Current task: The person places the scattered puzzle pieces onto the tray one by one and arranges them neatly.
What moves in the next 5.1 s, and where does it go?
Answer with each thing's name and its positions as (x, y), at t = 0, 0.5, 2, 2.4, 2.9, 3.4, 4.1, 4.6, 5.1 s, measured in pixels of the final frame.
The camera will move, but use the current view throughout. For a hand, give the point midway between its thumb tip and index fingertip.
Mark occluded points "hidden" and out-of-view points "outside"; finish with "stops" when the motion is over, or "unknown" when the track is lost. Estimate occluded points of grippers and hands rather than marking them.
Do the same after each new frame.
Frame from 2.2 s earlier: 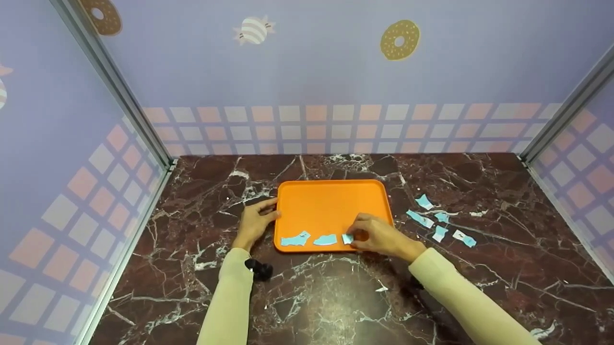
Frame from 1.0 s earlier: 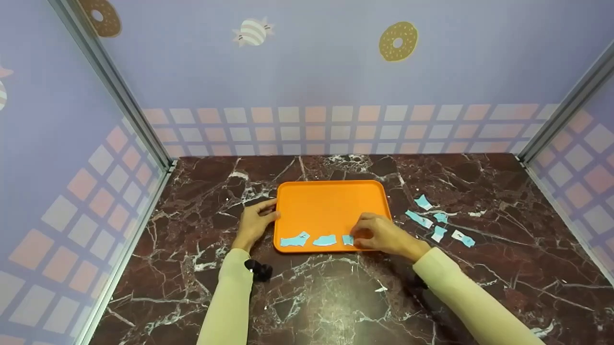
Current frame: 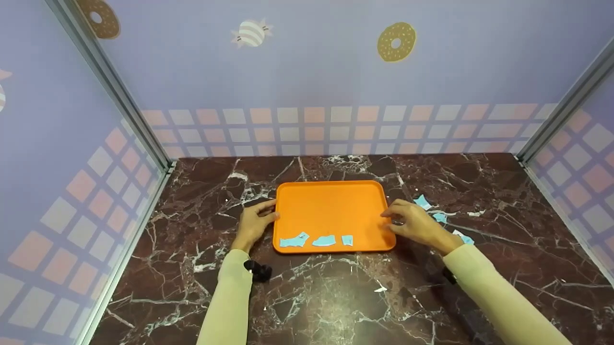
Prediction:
long blue paper piece with white end: (417, 219) (417, 219) (417, 219) (417, 218) (418, 218) (418, 219) (407, 216) (398, 220) (387, 225)
right hand: (381, 217) (393, 215) (417, 218) (419, 219) (422, 219) (422, 221) (411, 217) (403, 220) (392, 224)

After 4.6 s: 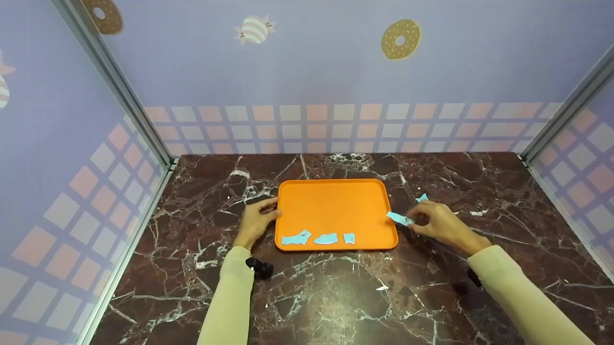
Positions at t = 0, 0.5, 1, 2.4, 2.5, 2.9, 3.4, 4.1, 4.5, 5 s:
long blue paper piece with white end: (400, 218) (389, 224) (380, 229) (374, 239) stops
right hand: (405, 218) (394, 222) (385, 226) (377, 235) (377, 235) (377, 233) (386, 224) (402, 220) (414, 218) (430, 220)

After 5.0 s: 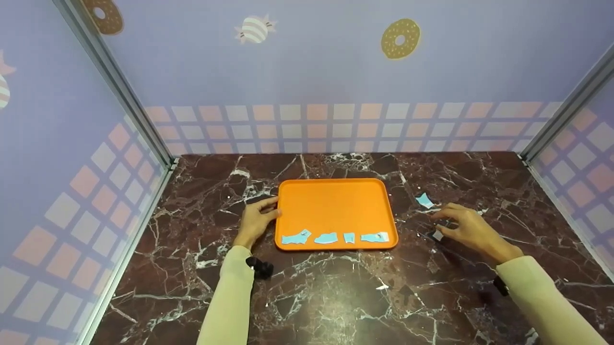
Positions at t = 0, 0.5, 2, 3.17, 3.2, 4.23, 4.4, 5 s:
short blue and white paper piece: (437, 235) (440, 232) (433, 232) (430, 231) (430, 231) (401, 216) (395, 216) (375, 216)
right hand: (430, 220) (438, 223) (435, 230) (433, 229) (433, 229) (404, 214) (398, 215) (379, 214)

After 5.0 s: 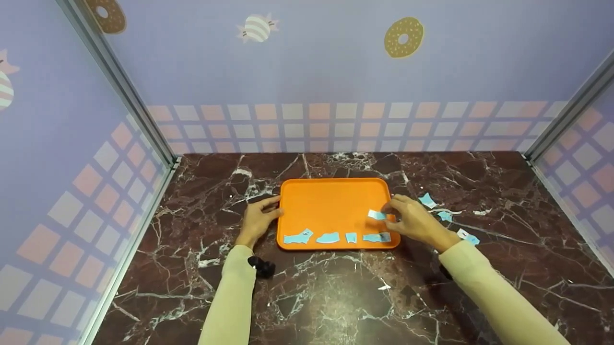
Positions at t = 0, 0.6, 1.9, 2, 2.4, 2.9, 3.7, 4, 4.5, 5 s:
short blue and white paper piece: (377, 216) (355, 215) (312, 219) (310, 220) (302, 222) (296, 224) stops
right hand: (381, 214) (359, 213) (315, 215) (313, 216) (304, 219) (297, 221) (295, 222) (298, 220) (313, 211) (331, 207)

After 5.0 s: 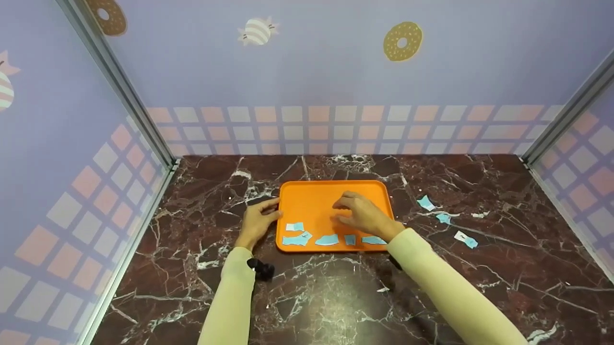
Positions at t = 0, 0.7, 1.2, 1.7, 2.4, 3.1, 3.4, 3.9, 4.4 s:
right hand: (330, 209) (353, 208) (369, 207) (386, 204) (410, 205) (422, 202) stops

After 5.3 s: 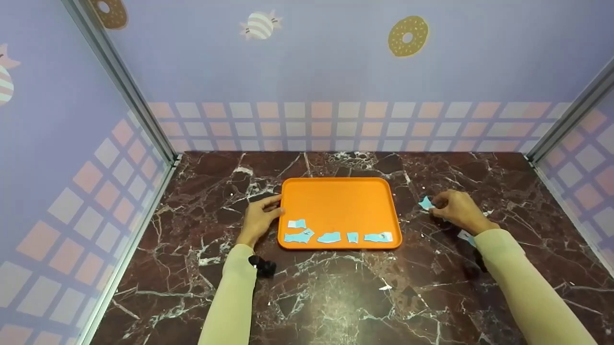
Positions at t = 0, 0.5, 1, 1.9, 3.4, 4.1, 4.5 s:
pointed blue paper piece: (426, 203) (423, 204) (411, 199) (372, 202) (331, 217) (325, 221) (322, 223)
right hand: (428, 204) (426, 205) (412, 200) (375, 202) (334, 215) (326, 220) (323, 221)

